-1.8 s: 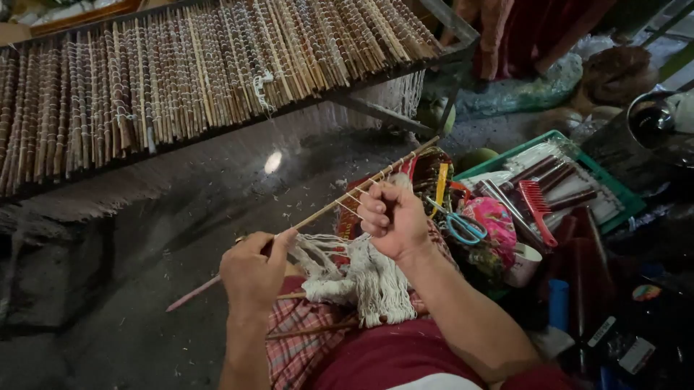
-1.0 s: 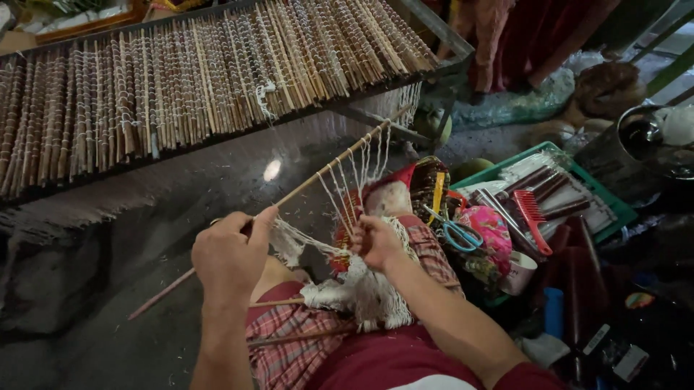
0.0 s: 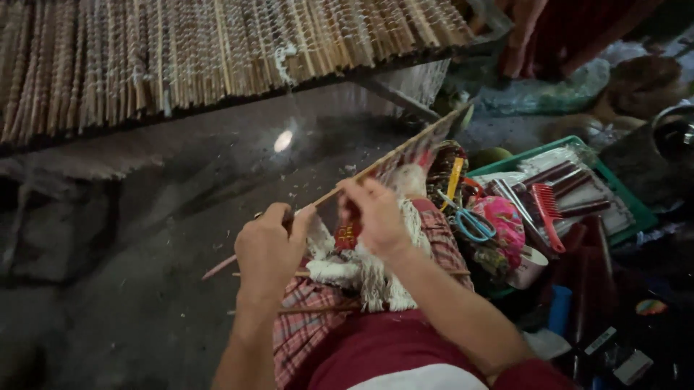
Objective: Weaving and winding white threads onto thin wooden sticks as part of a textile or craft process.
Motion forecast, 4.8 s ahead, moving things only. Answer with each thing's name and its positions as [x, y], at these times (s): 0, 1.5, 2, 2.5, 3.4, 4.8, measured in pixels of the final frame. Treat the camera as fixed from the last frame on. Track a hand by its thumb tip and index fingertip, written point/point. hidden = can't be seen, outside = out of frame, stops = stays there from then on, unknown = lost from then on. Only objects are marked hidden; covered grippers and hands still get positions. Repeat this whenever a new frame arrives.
thin wooden stick with white thread loops: [342, 187] [360, 183] stops
left hand: [310, 213]/[292, 217] [317, 213]/[286, 238] [316, 213]/[280, 244] [318, 215]/[284, 240] [312, 213]/[293, 241] [316, 216]/[290, 243]
right hand: [343, 182]/[347, 196] [334, 198]/[333, 208] [329, 224]/[329, 217] [328, 219]/[329, 215] [334, 213]/[336, 216] [337, 213]/[340, 217]

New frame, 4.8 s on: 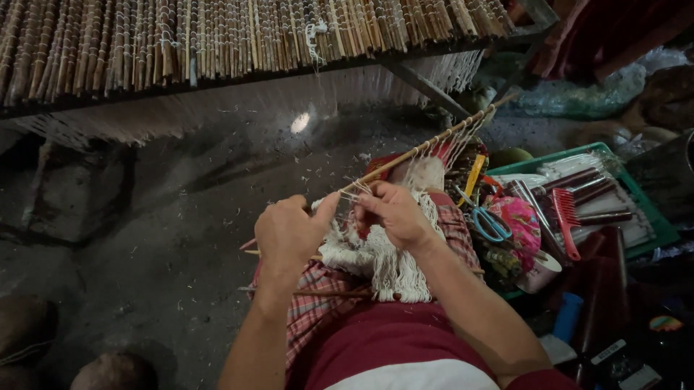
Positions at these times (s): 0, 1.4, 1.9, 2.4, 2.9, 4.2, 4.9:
thin wooden stick with white thread loops: [382, 169] [385, 167] [388, 170] [393, 167] [382, 169] [392, 145] [431, 135]
left hand: [340, 198]/[309, 223] [341, 194]/[307, 216] [347, 197]/[312, 219] [350, 195]/[311, 216] [341, 195]/[306, 216] [330, 181]/[313, 173] [316, 196]/[311, 213]
right hand: [359, 197]/[361, 201] [372, 196]/[364, 204] [404, 188]/[401, 197] [407, 186]/[401, 196] [429, 168]/[428, 175] [348, 160]/[347, 169] [377, 156]/[371, 162]

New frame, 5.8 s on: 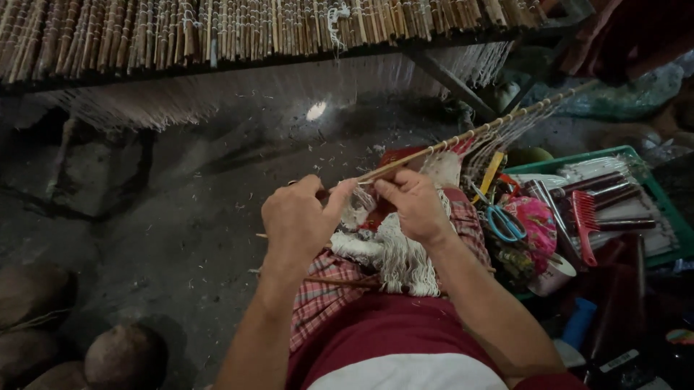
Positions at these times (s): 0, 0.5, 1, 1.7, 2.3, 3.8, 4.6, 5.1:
thin wooden stick with white thread loops: [447, 142] [454, 140] [445, 140] [433, 149] [433, 150] [422, 155] [454, 150] [428, 79]
left hand: [353, 187]/[323, 203] [358, 187]/[323, 208] [353, 192]/[322, 211] [347, 192]/[324, 211] [344, 192]/[326, 210] [342, 195]/[326, 205] [349, 188]/[332, 200] [324, 137]/[304, 158]
right hand: [374, 179]/[371, 182] [375, 181]/[375, 188] [394, 169]/[390, 174] [367, 191]/[368, 190] [368, 193]/[369, 196] [404, 171]/[398, 178] [433, 177]/[432, 183] [412, 193]/[413, 203]

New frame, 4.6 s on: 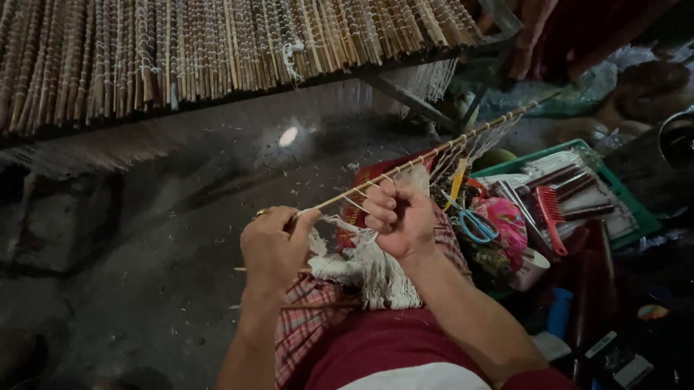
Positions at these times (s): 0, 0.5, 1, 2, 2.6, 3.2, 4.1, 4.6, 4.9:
thin wooden stick with white thread loops: [410, 164] [378, 101] [400, 117] [417, 126] [419, 133] [411, 140] [412, 144] [408, 149] [402, 149]
left hand: [316, 211]/[301, 225] [284, 166]/[268, 188] [304, 181]/[289, 177] [318, 225]/[330, 211] [316, 223]/[327, 212] [312, 226]/[324, 215] [314, 223]/[326, 214] [313, 223]/[322, 214] [308, 224]/[317, 215]
right hand: [396, 190]/[396, 196] [382, 207]/[384, 217] [345, 196]/[343, 201] [352, 188]/[350, 194] [341, 215]/[336, 215] [358, 191]/[351, 197] [344, 212]/[338, 215] [339, 220]/[341, 227] [351, 203]/[350, 207]

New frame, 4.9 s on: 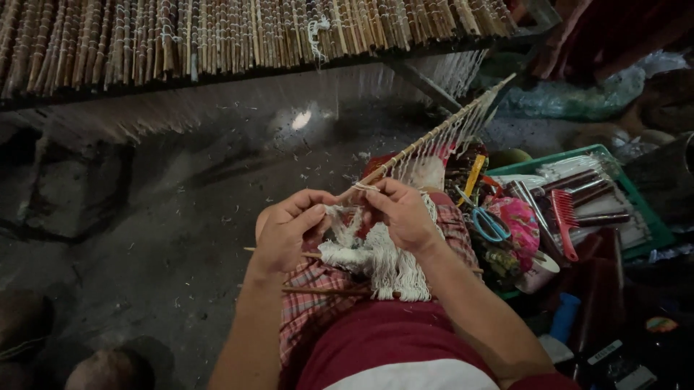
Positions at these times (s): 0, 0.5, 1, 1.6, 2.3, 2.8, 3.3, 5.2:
thin wooden stick with white thread loops: [425, 139] [432, 135] [436, 134] [432, 114] [427, 125] [428, 124] [431, 115] [385, 175]
left hand: [322, 209]/[332, 200] [320, 209]/[329, 202] [318, 209]/[329, 201] [317, 196]/[332, 183] [321, 200]/[333, 189] [321, 200]/[333, 190] [319, 194]/[334, 182] [199, 207]/[219, 203]
right hand: [367, 191]/[365, 195] [378, 182]/[375, 193] [364, 203]/[364, 213] [362, 222]/[365, 217] [353, 214]/[347, 182] [361, 208]/[357, 176] [352, 236]/[358, 239] [606, 130]/[596, 129]

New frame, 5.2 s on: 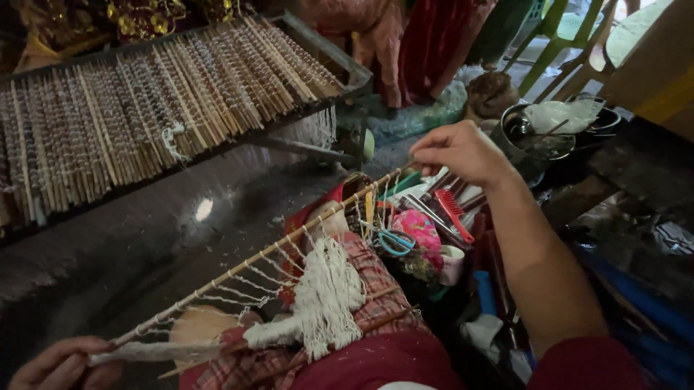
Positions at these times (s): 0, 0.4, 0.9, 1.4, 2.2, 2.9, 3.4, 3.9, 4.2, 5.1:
left hand: [84, 363]/[110, 346] [83, 359]/[109, 342] [87, 358]/[111, 337] [88, 349]/[113, 333] [89, 349]/[115, 332] [96, 352]/[116, 335] [93, 351]/[117, 336] [100, 346]/[124, 333] stops
right hand: [415, 155]/[410, 156] [375, 191]/[361, 183] [373, 185]/[360, 177] [378, 184]/[363, 170] [367, 195]/[379, 199] [377, 200]/[381, 202] [373, 194]/[375, 190] [377, 192]/[375, 194] [362, 205]/[359, 205] [368, 200]/[363, 204]

